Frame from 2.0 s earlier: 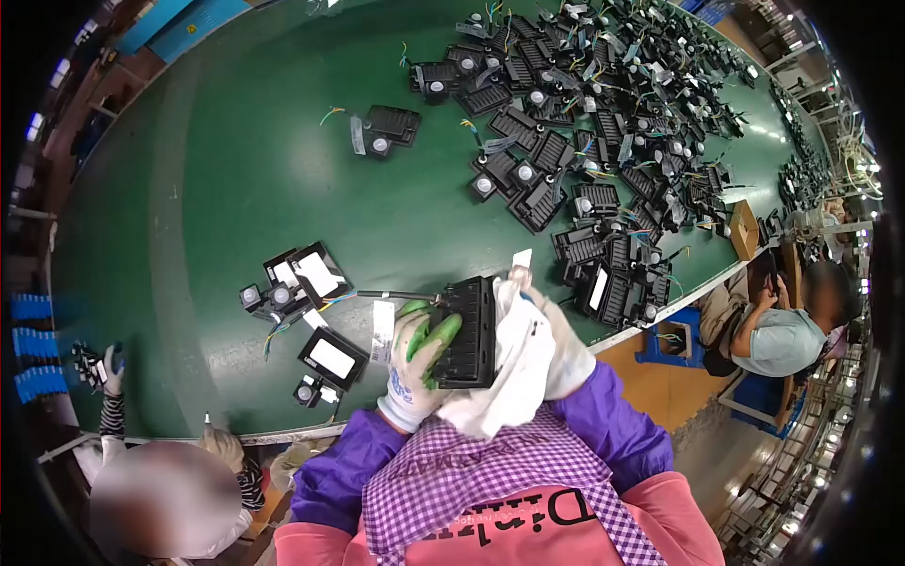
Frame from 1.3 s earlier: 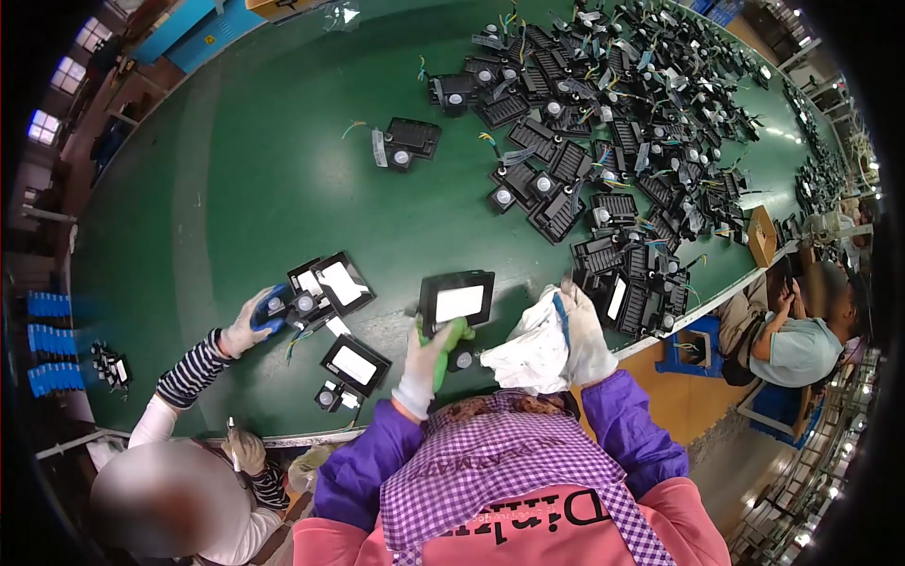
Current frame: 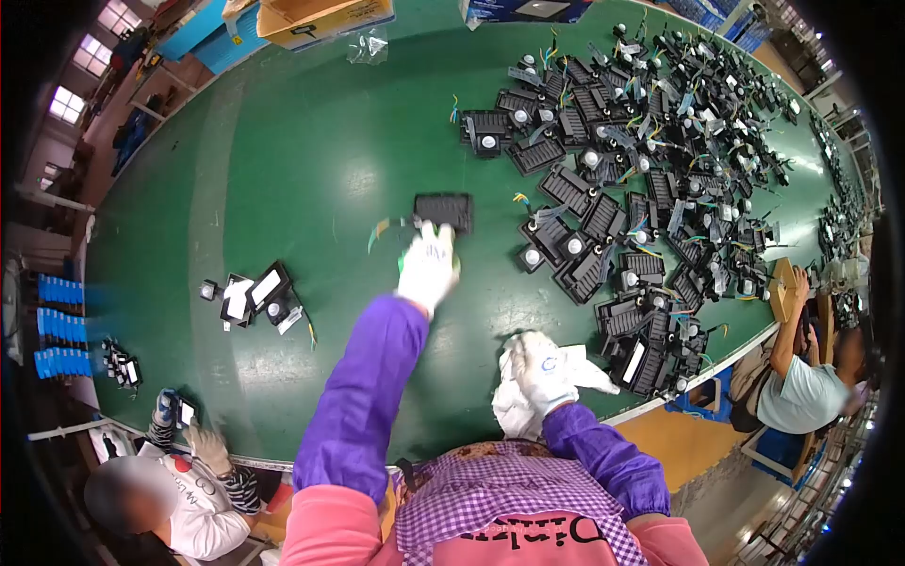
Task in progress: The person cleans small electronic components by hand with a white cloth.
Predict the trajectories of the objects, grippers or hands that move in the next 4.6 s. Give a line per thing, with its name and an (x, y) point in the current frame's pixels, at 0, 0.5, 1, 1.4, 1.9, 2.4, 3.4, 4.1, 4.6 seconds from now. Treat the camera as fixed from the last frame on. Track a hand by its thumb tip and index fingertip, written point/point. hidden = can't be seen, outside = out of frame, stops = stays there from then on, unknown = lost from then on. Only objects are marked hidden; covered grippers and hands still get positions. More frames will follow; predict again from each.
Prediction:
white cloth: (523, 396) (527, 375) (522, 372) (545, 371) (522, 377) (541, 356) (513, 392) (492, 371) (487, 362)
black sensor floodlight: (443, 215) (482, 342) (480, 353) (503, 388) (444, 374) (454, 378) (466, 368) (450, 367) (444, 372)
left hand: (450, 258)/(445, 235) (494, 397)/(489, 380) (475, 416)/(489, 392) (513, 413)/(507, 379) (421, 370)/(403, 359) (451, 396)/(436, 373) (482, 403)/(466, 387) (475, 401)/(461, 381) (476, 407)/(461, 380)
right hand: (516, 349)/(521, 338) (514, 315)/(520, 314) (519, 317)/(526, 315) (576, 333)/(578, 326) (534, 346)/(556, 327) (551, 332)/(546, 304) (503, 346)/(511, 342) (454, 329)/(461, 325) (443, 339)/(451, 331)

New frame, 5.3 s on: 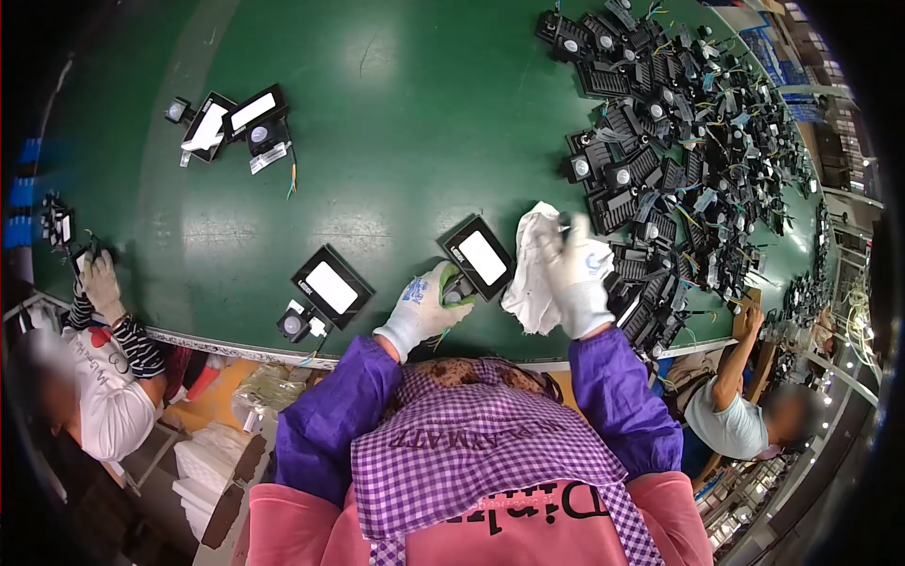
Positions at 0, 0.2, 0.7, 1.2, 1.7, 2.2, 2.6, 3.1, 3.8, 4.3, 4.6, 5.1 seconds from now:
white cloth: (537, 272) (561, 252) (561, 252) (561, 252) (561, 252) (561, 252) (561, 252) (561, 252) (561, 252) (536, 267) (502, 234) (532, 230)
blue utility knife: hidden (514, 279) (508, 265) (496, 245) (497, 261) (470, 202) (462, 204) (466, 215) (499, 205) hidden hidden hidden
left hand: (466, 304)/(453, 274) (464, 304)/(449, 273) (471, 308)/(450, 273) (466, 305)/(451, 269) (453, 301)/(450, 266) (437, 290)/(441, 257) (435, 290)/(443, 257) (437, 286)/(442, 256) (437, 285)/(444, 254) (452, 290)/(447, 257) (450, 291)/(448, 267) (452, 292)/(449, 268)
right hand: (543, 236)/(554, 225) (508, 260)/(501, 262) (499, 235)/(500, 252) (487, 219)/(487, 232) (492, 242)/(501, 246) (462, 222)/(472, 207) (449, 220)/(467, 217) (453, 233)/(465, 221) (482, 217)/(505, 199) (533, 239)/(546, 217) (448, 232)/(453, 218) (482, 221)/(488, 192)

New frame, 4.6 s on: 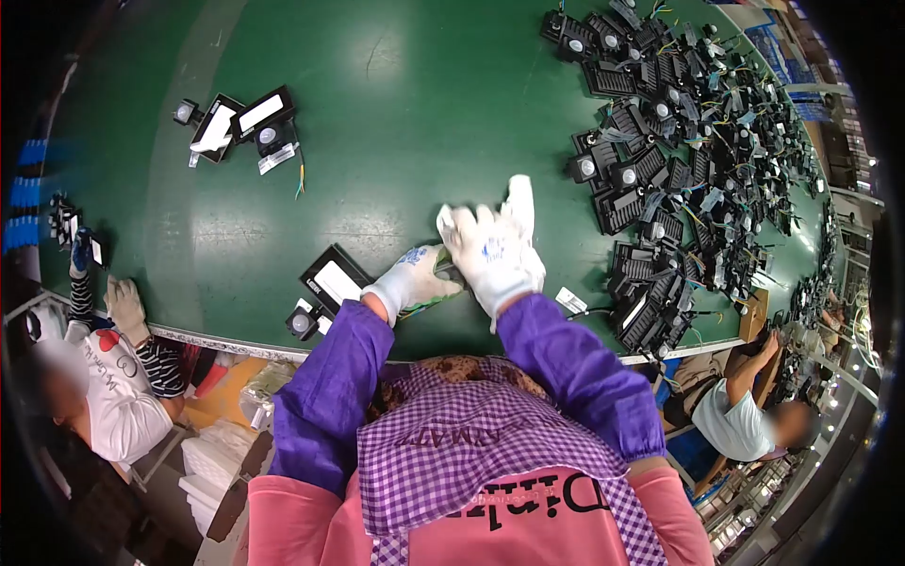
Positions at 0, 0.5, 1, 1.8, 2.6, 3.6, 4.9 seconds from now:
white cloth: (509, 233) (526, 232) (512, 263) (509, 250) (531, 311) (521, 271) (483, 286)
black sensor floodlight: (478, 257) (478, 257) (476, 243) (461, 244) (488, 256) (480, 250) hidden
left hand: (457, 291)/(456, 267) (459, 291)/(457, 268) (458, 283)/(457, 258) (468, 282)/(464, 267) (475, 262)/(458, 263) stops
right hand: (455, 232)/(460, 218) (489, 221)/(495, 192) (482, 257)/(488, 250) (488, 242)/(485, 219) (520, 276)/(527, 267) (513, 226)/(512, 225) (473, 232)/(485, 236)

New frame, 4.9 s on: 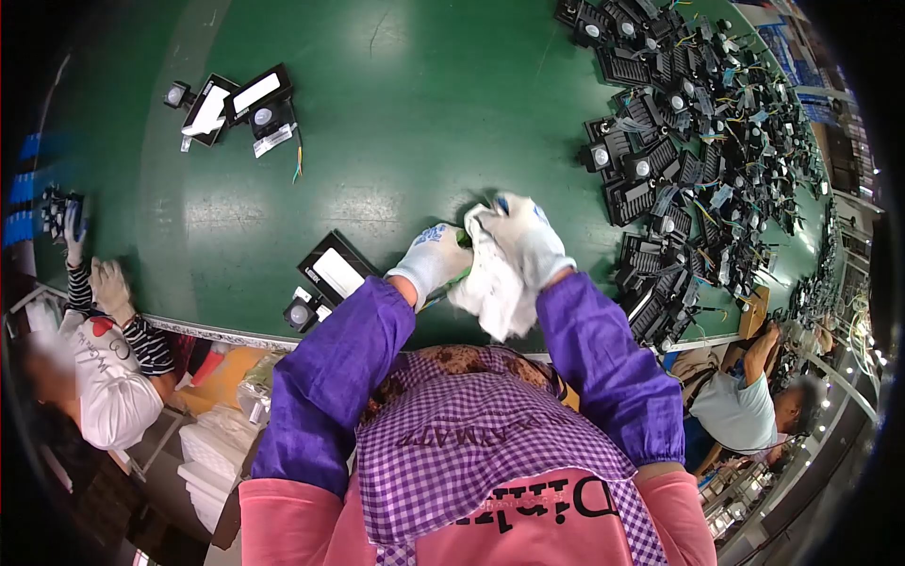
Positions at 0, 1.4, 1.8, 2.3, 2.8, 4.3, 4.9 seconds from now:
white cloth: (495, 280) (569, 241) (551, 200) (563, 293) (542, 330) (579, 323) (574, 315)
black sensor floodlight: hidden (502, 243) (495, 250) (505, 243) (403, 199) (314, 165) (314, 165)
black sensor floodlight: (645, 306) (645, 306) (645, 306) (645, 306) (645, 306) (556, 288) (547, 280)
left hand: (476, 251)/(465, 243) (485, 271)/(476, 251) (481, 262)/(474, 251) (481, 252)/(478, 250) (369, 214)/(372, 213) (521, 266)/(528, 254) (496, 242)/(503, 233)
right hand: (481, 219)/(492, 223) (540, 230)/(546, 203) (492, 179)/(500, 170) (511, 276)/(517, 266) (514, 336)/(518, 324) (565, 290)/(566, 281) (551, 282)/(551, 273)

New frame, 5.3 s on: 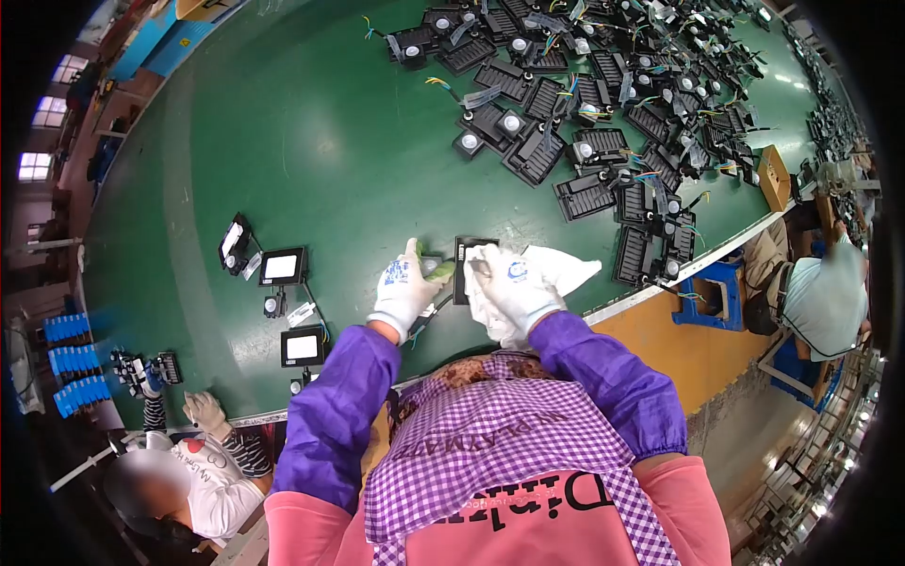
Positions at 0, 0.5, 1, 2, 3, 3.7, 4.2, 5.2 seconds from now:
white cloth: (520, 290) (561, 267) (535, 296) (524, 315) (482, 261) (483, 262) (521, 272) (476, 258)
left hand: (448, 272)/(420, 250) (458, 296)/(456, 279) (483, 312)/(477, 289) (489, 313)/(481, 292) (486, 318)/(482, 295) (490, 314)/(480, 289) (466, 307)/(464, 292) (468, 308)/(466, 294)
right hand: (484, 267)/(489, 258) (546, 277)/(545, 248) (486, 301)/(496, 281) (504, 278)/(517, 276) (449, 245)/(465, 242) (453, 221)/(470, 218) (493, 230)/(505, 221) (432, 242)/(442, 231)

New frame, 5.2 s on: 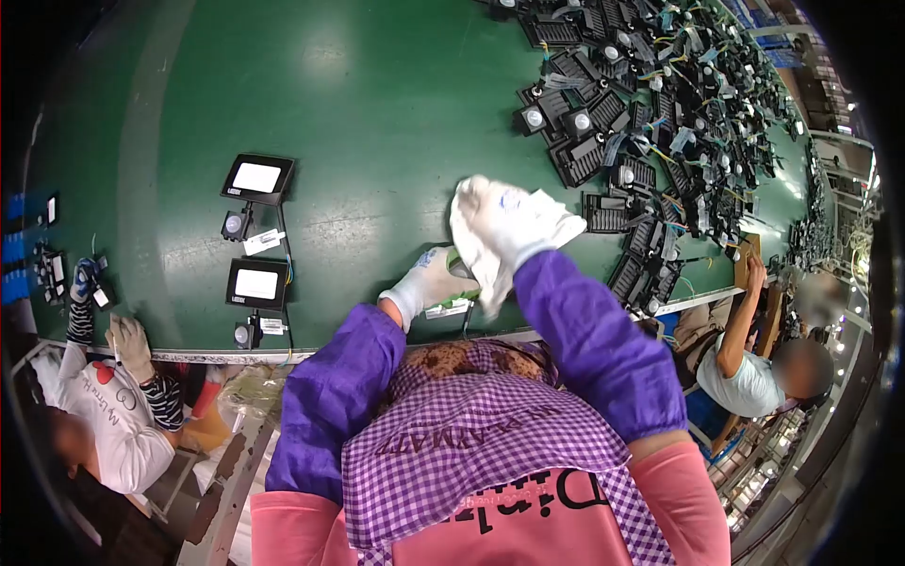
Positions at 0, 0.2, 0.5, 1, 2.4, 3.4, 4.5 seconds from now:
white cloth: (502, 241) (504, 248) (562, 257) (526, 300) (531, 262) (551, 271) (547, 276)
black sensor floodlight: (490, 248) (491, 248) (492, 247) (491, 239) (303, 100) stops
black sensor floodlight: (543, 108) (543, 108) (543, 108) (543, 108) (477, 205) (470, 208) (487, 236)
left hand: (475, 290)/(469, 272) (483, 286)/(479, 268) (477, 290)/(470, 267) (473, 288)/(472, 267) (478, 267)/(476, 243) (457, 210)/(439, 185) (485, 279)/(471, 255)
right hand: (462, 207)/(472, 198) (473, 234)/(486, 211) (575, 210)/(580, 199) (501, 264)/(510, 258) (542, 212)/(549, 212) (564, 240)/(576, 228) (515, 231)/(524, 229)

